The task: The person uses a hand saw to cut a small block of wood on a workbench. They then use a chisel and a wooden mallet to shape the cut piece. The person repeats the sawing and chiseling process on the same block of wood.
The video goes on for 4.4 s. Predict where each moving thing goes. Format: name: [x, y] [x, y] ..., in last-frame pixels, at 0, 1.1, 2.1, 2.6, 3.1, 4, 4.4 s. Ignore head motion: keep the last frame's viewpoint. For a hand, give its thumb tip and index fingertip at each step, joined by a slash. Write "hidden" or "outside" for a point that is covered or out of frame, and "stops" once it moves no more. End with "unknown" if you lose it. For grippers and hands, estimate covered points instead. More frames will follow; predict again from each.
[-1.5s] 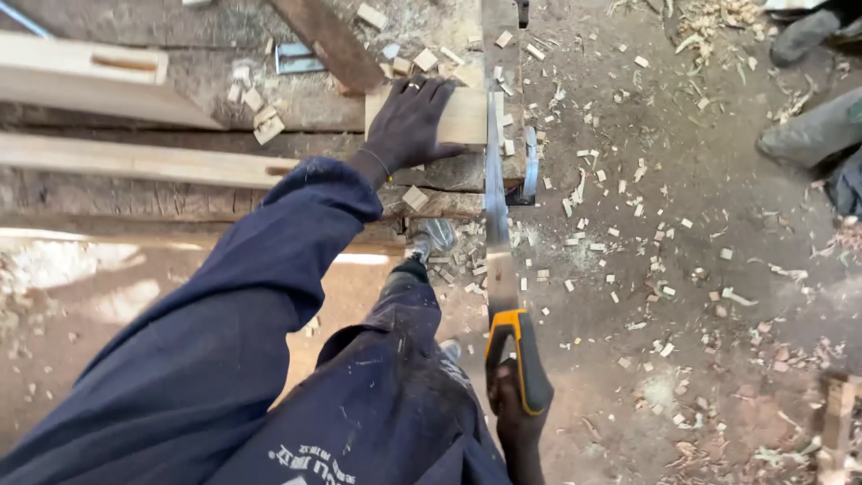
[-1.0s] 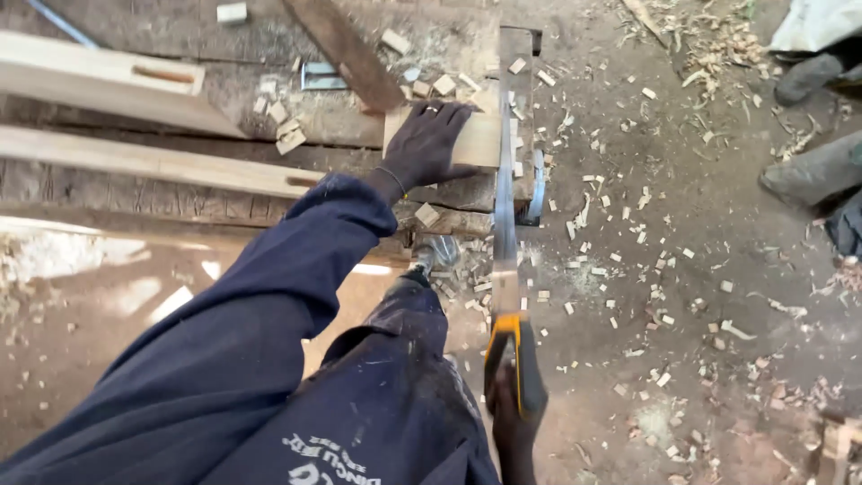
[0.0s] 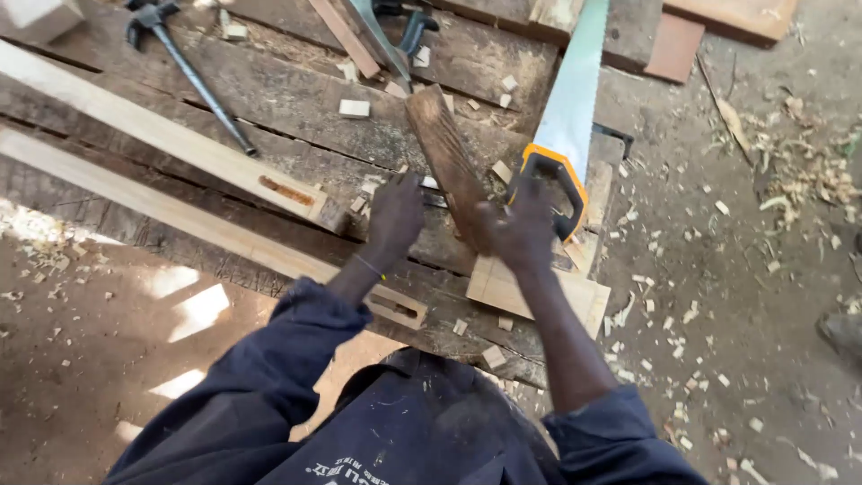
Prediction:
hand saw with orange and black handle: [566, 121] [582, 107] stops
dark wooden mallet stick: [451, 168] [686, 456] [637, 431] [640, 414] [637, 413] [637, 411] [680, 448]
flat slotted metal chisel blade: [428, 195] [568, 213] [734, 260] [755, 261] [745, 262] [771, 266] [748, 276]
left hand: [420, 198]/[420, 197] [567, 200]/[565, 204] [694, 266]/[679, 277] [712, 269]/[675, 283] [706, 271]/[685, 279] [724, 270]/[687, 283] [700, 286]/[672, 295]
right hand: [486, 215]/[511, 170] [581, 478]/[614, 465] [551, 440]/[579, 446] [555, 426]/[579, 430] [554, 425]/[578, 430] [556, 424]/[578, 431] [591, 466]/[634, 469]

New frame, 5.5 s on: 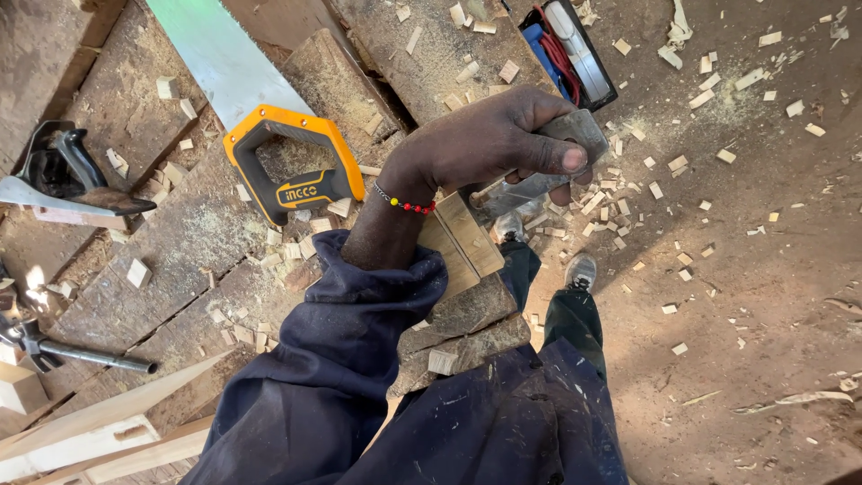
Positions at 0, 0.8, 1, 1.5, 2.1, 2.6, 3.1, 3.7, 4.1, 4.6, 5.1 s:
dark wooden mallet stick: [830, 405] [701, 227] [614, 254] [669, 219] [734, 236] [762, 228] [630, 257] [636, 259] [693, 249] [739, 261] [625, 307]
flat slotted metal chisel blade: [541, 167] [526, 174] [519, 178] [504, 166] [509, 165] [520, 174] [529, 188] [525, 203] [497, 199] [514, 204] [529, 222]
left hand: [588, 167]/[581, 189] [563, 180]/[574, 181] [557, 185]/[567, 192] [533, 169]/[541, 171] [541, 168]/[567, 156] [546, 178]/[569, 177] [558, 201]/[574, 201] [548, 225]/[565, 220] [524, 200]/[553, 193] [552, 211]/[575, 203] [561, 240]/[572, 243]
right hand: [833, 392]/[840, 368] [674, 375]/[704, 319] [591, 385]/[634, 322] [611, 357]/[665, 293] [660, 356]/[714, 306] [681, 361]/[733, 319] [626, 393]/[657, 326] [622, 390]/[634, 364] [637, 377]/[672, 340] [667, 381]/[706, 347] [614, 436]/[656, 361]

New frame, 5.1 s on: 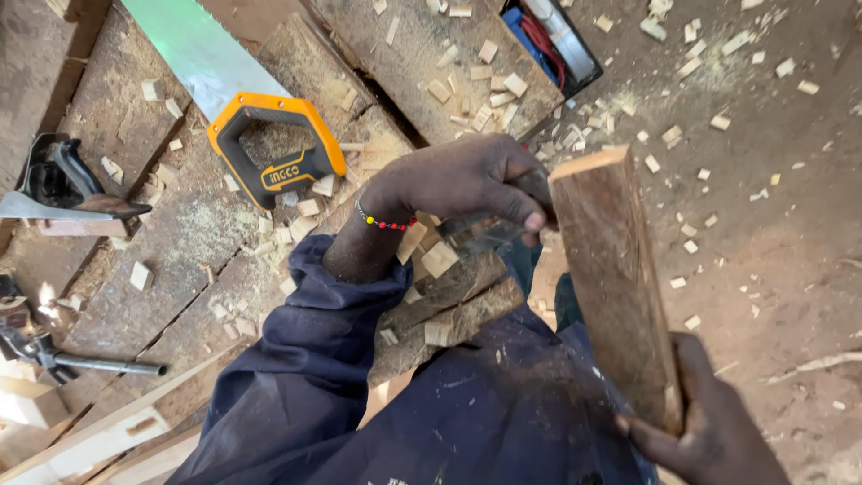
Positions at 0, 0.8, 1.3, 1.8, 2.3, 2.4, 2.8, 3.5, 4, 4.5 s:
small pale wood block: [420, 245] [420, 245] [420, 245] [420, 245] [420, 245] [420, 245] [420, 245] [420, 245] [400, 171] [544, 206]
dark wooden mallet stick: [617, 290] [797, 245] [848, 425] [712, 238] [668, 252] [793, 209] [757, 185] [351, 154] [293, 164] [293, 164]
flat slotted metal chisel blade: [505, 213] [434, 184] [467, 211] [456, 225] [448, 218] [450, 217] [272, 185] [173, 239] [126, 267] [126, 267]
left hand: [536, 228]/[551, 230] [472, 161]/[507, 161] [527, 225]/[552, 215] [531, 228]/[560, 222] [522, 227]/[539, 221] [525, 220]/[541, 217] [363, 104]/[386, 95] [219, 151]/[202, 163] [457, 173]/[429, 115] [579, 220]/[561, 150]
right hand: [615, 419]/[652, 341] [702, 371]/[745, 338] [836, 382]/[826, 385] [651, 335]/[658, 299] [634, 368]/[683, 316] [654, 361]/[690, 331] [666, 345]/[703, 305] [356, 181]/[351, 153] [553, 40]/[542, 24] [423, 40]/[405, 26]

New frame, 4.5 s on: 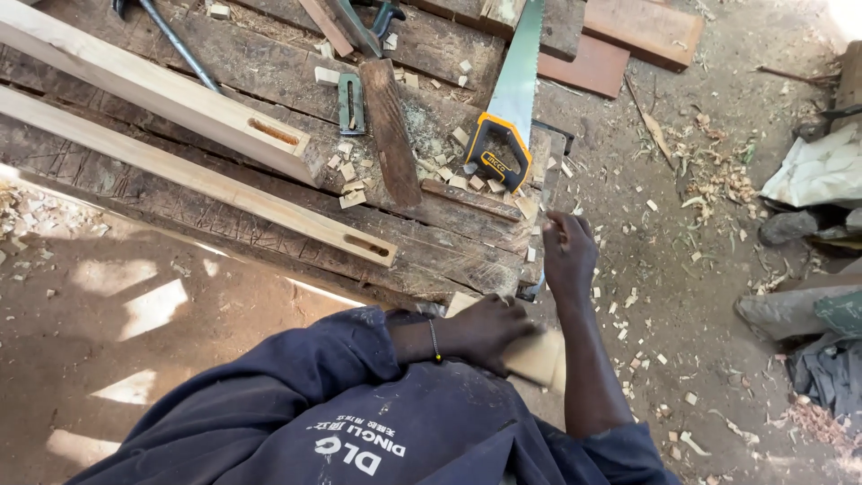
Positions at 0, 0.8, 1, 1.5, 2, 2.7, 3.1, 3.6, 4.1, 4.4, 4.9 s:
hand saw with orange and black handle: [512, 101] [529, 102] [565, 98] [571, 292] [537, 400] [543, 390] [541, 391] [537, 389] [544, 390] [541, 425] [543, 432]
small pale wood block: [512, 344] [484, 252] [487, 258] [474, 268] [477, 250] [476, 242] [477, 244] [475, 245] [478, 242] stops
left hand: [506, 371]/[534, 330] [504, 289]/[518, 249] [507, 297]/[524, 257] [518, 269]/[513, 252] [528, 223]/[513, 231] [530, 215]/[512, 225] [532, 216]/[515, 224] [535, 217]/[515, 226] [537, 215]/[516, 226] [538, 218]/[516, 228] [540, 216]/[521, 222]
right hand: [551, 225]/[550, 212] [510, 183]/[507, 157] [563, 169]/[572, 159] [566, 366]/[548, 376] [511, 447]/[501, 465] [512, 435]/[501, 453] [510, 437]/[499, 451] [507, 435]/[497, 448] [515, 432]/[503, 460] [510, 477]/outside [512, 473]/outside

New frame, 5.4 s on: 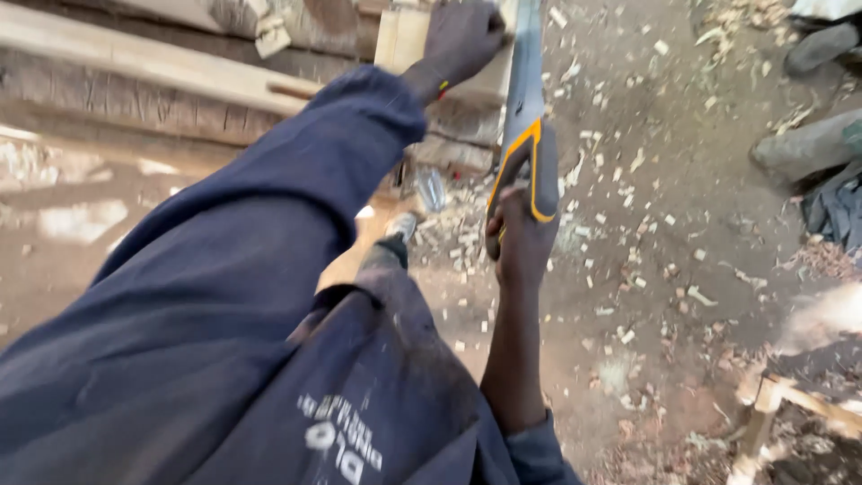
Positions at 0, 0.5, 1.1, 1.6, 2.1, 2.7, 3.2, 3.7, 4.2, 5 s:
hand saw with orange and black handle: [525, 105] [545, 110] [547, 100] [545, 152] [549, 214] [531, 193] [533, 232] [514, 249] [525, 193] [532, 134]
small pale wood block: [444, 54] [468, 64] [461, 63] [462, 69] [470, 54] [456, 61] [460, 52] [455, 62] [464, 41] [456, 83]
left hand: [504, 46]/[495, 41] [485, 111]/[487, 8] [489, 111]/[487, 22] [496, 112]/[487, 21] [493, 110]/[486, 29] [483, 110]/[478, 28] [480, 107]/[475, 24] [479, 103]/[478, 20] [465, 134]/[459, 57] [478, 107]/[477, 33]
right hand: [505, 198]/[504, 216] [521, 207]/[518, 222] [533, 192]/[551, 157] [532, 242]/[535, 230] [526, 311]/[524, 345] [518, 289]/[523, 275] [505, 329]/[504, 356] [509, 323]/[498, 361] [501, 291]/[494, 323] [513, 212]/[507, 244]

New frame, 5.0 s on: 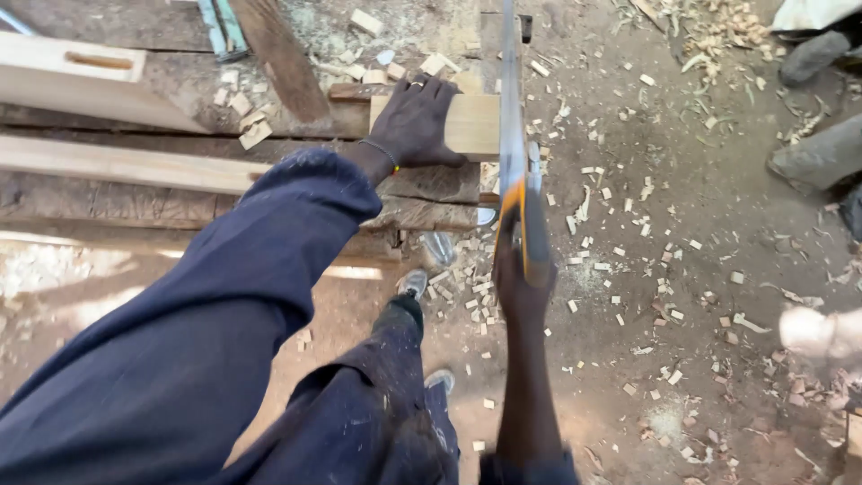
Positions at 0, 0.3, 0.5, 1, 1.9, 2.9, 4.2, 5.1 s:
hand saw with orange and black handle: [513, 162] [511, 232] [508, 226] [518, 268] [506, 114] [510, 99] [503, 109] [506, 138]
small pale wood block: [442, 127] [444, 108] [440, 112] [448, 105] [435, 107] [435, 95] [435, 110] [437, 122]
right hand: [506, 237]/[504, 269] [497, 306]/[498, 346] [500, 310]/[509, 313] [499, 366]/[498, 381] [492, 194]/[493, 228] [490, 194]/[489, 214] [496, 197]/[499, 220] [504, 217]/[503, 240]

